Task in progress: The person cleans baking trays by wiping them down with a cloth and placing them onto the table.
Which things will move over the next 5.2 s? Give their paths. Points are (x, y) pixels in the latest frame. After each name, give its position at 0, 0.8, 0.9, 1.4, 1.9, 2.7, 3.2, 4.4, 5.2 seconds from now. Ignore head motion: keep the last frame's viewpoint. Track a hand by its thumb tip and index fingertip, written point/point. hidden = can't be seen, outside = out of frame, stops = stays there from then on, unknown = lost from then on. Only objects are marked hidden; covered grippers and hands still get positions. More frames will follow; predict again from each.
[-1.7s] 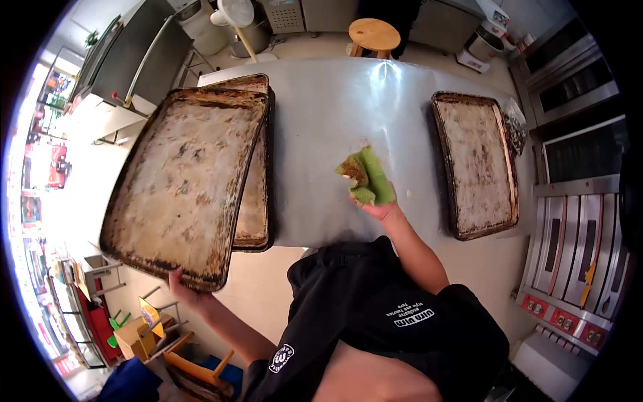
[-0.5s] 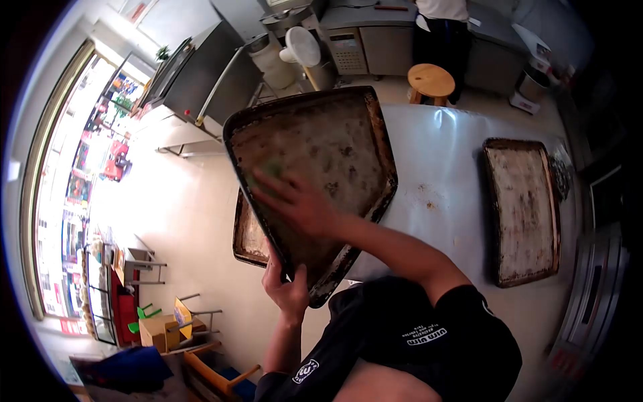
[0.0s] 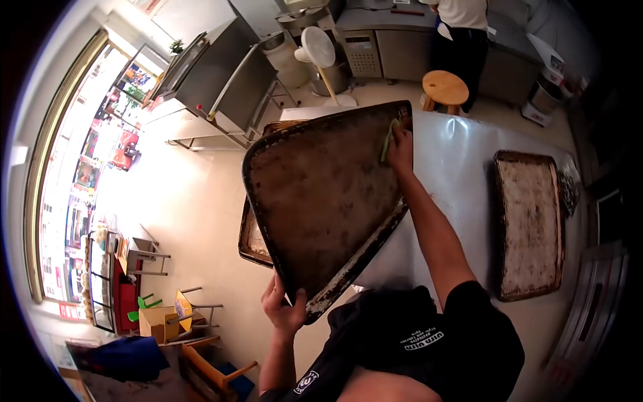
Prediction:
green cloth: (389, 141) (347, 184) (338, 194) (296, 236) (375, 175) (286, 184) (307, 142) (301, 249) hidden
stained metal baking tray: (323, 196) (329, 179) (327, 182) (318, 185) (322, 189) (325, 187) (323, 197) (325, 181) (341, 182)
left hand: (299, 292)/(281, 262) (283, 243)/(265, 224) (282, 248)/(264, 227) (275, 240)/(257, 223) (279, 246)/(259, 225) (282, 268)/(262, 241) (280, 262)/(259, 240) (271, 234)/(255, 214) (290, 269)/(275, 242)
right hand: (389, 137)/(392, 124) (310, 282)/(292, 277) (337, 266)/(321, 263) (316, 247)/(305, 234) (367, 192)/(363, 174) (308, 205)/(294, 196) (321, 156)/(311, 129) (327, 261)/(308, 260) (388, 134)/(380, 119)

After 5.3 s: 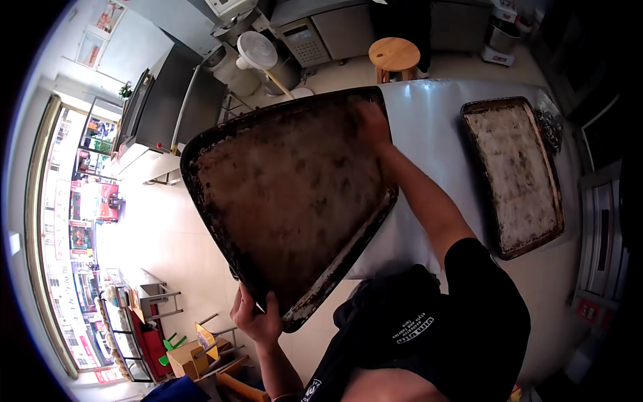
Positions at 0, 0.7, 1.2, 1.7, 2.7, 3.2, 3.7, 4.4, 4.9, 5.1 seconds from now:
green cloth: hidden (387, 157) hidden hidden hidden (376, 235) stops
stained metal baking tray: (293, 193) (292, 201) (291, 201) (291, 197) (292, 158) (243, 185) (299, 180) (490, 177) (517, 179) (517, 179)
left hand: (268, 294)/(247, 274) (271, 303)/(252, 287) (272, 301)/(252, 285) (267, 295)/(250, 278) (287, 314)/(233, 312) (251, 323)/(192, 320) (216, 283)/(200, 261) (225, 236)/(256, 217) (223, 243)/(247, 227) (237, 252)/(256, 240)
right hand: (361, 118)/(354, 103) (387, 145)/(389, 136) (378, 169)/(379, 165) (375, 201)/(377, 202) (362, 140)/(377, 133) (350, 155)/(353, 148) (379, 223)/(369, 226) (477, 271)/(472, 263) (494, 195)/(473, 193) (420, 213)/(421, 214)

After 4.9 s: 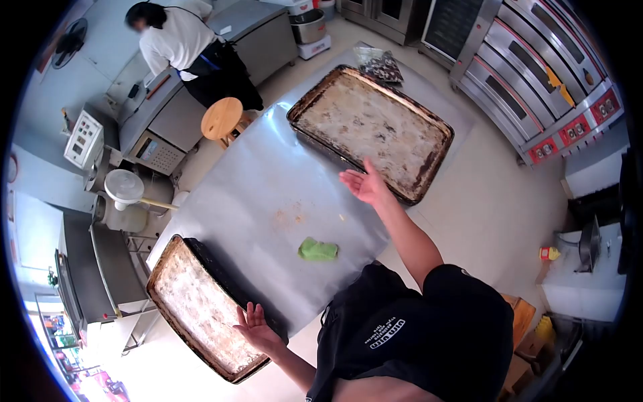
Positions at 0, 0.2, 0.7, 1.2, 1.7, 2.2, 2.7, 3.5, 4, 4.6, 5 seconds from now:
green cloth: (318, 249) (318, 249) (311, 246) (329, 258) (319, 257) (328, 246) (333, 246) (249, 310) (149, 319) (175, 268) (250, 352)
stained metal baking tray: (207, 308) (207, 308) (207, 308) (207, 311) (208, 319) (208, 319) (207, 321) (208, 310) (213, 302) (212, 303) (210, 296)
left hand: (233, 328)/(238, 308) (246, 329)/(250, 314) (270, 360)/(281, 360) (268, 349)/(283, 357) (266, 352)/(273, 355) (250, 363)/(251, 362) (241, 366)/(234, 357) (236, 359)/(217, 355) (261, 360)/(232, 361) (261, 357)/(231, 359) (232, 353)/(215, 351)
right hand: (363, 161)/(351, 172) (329, 211)/(331, 211) (323, 250)/(316, 242) (340, 256)/(336, 243) (327, 262)/(319, 253) (324, 247)/(323, 240) (330, 246)/(328, 239) (265, 310)/(248, 311) (178, 337)/(163, 340) (181, 268)/(168, 263) (254, 349)/(239, 355)

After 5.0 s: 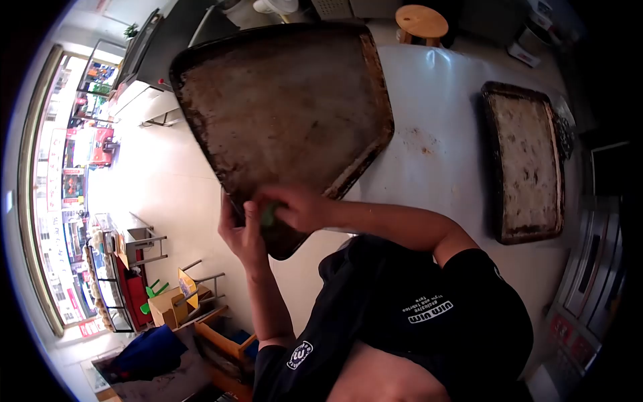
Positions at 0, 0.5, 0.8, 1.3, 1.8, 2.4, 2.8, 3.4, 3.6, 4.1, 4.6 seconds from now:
green cloth: (268, 212) (383, 138) (267, 189) (299, 137) (358, 113) (356, 110) (202, 120) hidden hidden hidden (340, 94)
stained metal baking tray: (286, 126) (278, 141) (289, 129) (290, 128) (290, 141) (286, 141) (301, 137) (300, 135) (299, 128) (303, 128) (296, 128)
left hand: (253, 198)/(236, 180) (246, 200)/(235, 186) (249, 191)/(241, 180) (261, 208)/(245, 189) (261, 219)/(247, 198) (256, 225)/(246, 205) (267, 230)/(250, 202) (278, 249)/(253, 221) (276, 242)/(260, 221) (280, 242)/(268, 226) (267, 236)/(252, 216)
right hand: (276, 213)/(256, 206) (368, 136)/(365, 128) (288, 200)/(269, 191) (312, 154)/(297, 138) (349, 122)/(344, 109) (349, 120)/(343, 104) (218, 154)/(197, 134) (385, 50)/(382, 38) (385, 97)/(385, 86) (387, 60)/(390, 47) (355, 109)/(352, 92)

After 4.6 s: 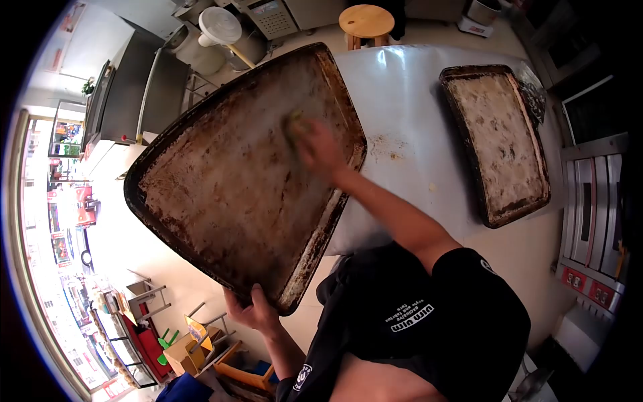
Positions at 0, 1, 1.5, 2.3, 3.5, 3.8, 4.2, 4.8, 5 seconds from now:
green cloth: (292, 131) (335, 152) (353, 158) hidden hidden (389, 201) stops
stained metal baking tray: (256, 176) (254, 169) (256, 179) (261, 181) (219, 194) (212, 184) (302, 159) (489, 157) (506, 145)
left hand: (254, 287)/(236, 272) (247, 277)/(222, 261) (229, 257)/(203, 238) (227, 247)/(203, 234) (260, 311)/(207, 312) (247, 315)/(196, 313) (237, 275)/(215, 252) (340, 205)/(339, 187) (329, 216)/(329, 202)
right hand: (312, 138)/(305, 122) (342, 161)/(338, 159) (352, 163)/(350, 161) (304, 238)/(294, 238) (348, 111)/(366, 105) (312, 142)/(331, 136) (394, 183)/(380, 183) (482, 212)/(480, 208) (496, 181)/(486, 174)

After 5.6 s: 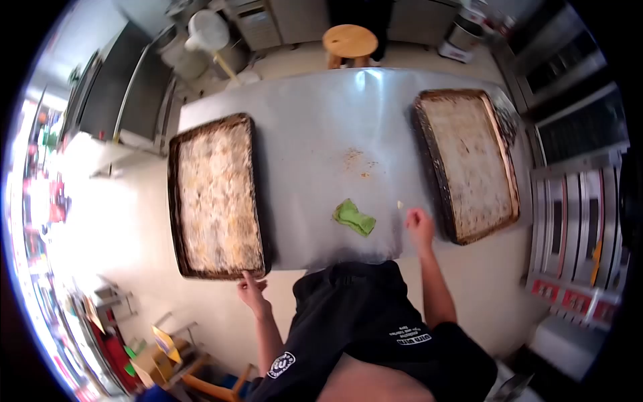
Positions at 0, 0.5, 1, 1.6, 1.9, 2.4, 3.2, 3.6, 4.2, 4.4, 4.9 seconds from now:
green cloth: (354, 217) (344, 212) (365, 218) (373, 215) (369, 214) (259, 210) (213, 202) (171, 194) (315, 181) stops
stained metal baking tray: (217, 197) (213, 205) (198, 217) (196, 215) (179, 210) (210, 201) (230, 198) (234, 187) (227, 199) (227, 202) (227, 205)
left hand: (245, 272)/(251, 280) (239, 272)/(243, 283) (211, 285)/(209, 282) (200, 295)/(191, 286) (198, 307)/(174, 297) (221, 280)/(185, 265) (243, 308)/(221, 291) (225, 274)/(192, 255) (216, 278)/(190, 266) (204, 271)/(178, 259) (200, 274)/(174, 261)
right hand: (410, 212)/(408, 214) (347, 228)/(342, 214) (362, 217)/(360, 205) (373, 214)/(368, 204) (369, 213)/(365, 201) (268, 233)/(254, 217) (292, 101)/(292, 82) (188, 212)/(156, 201) (324, 196)/(312, 192) (315, 190)/(301, 181) (321, 182)/(314, 180)

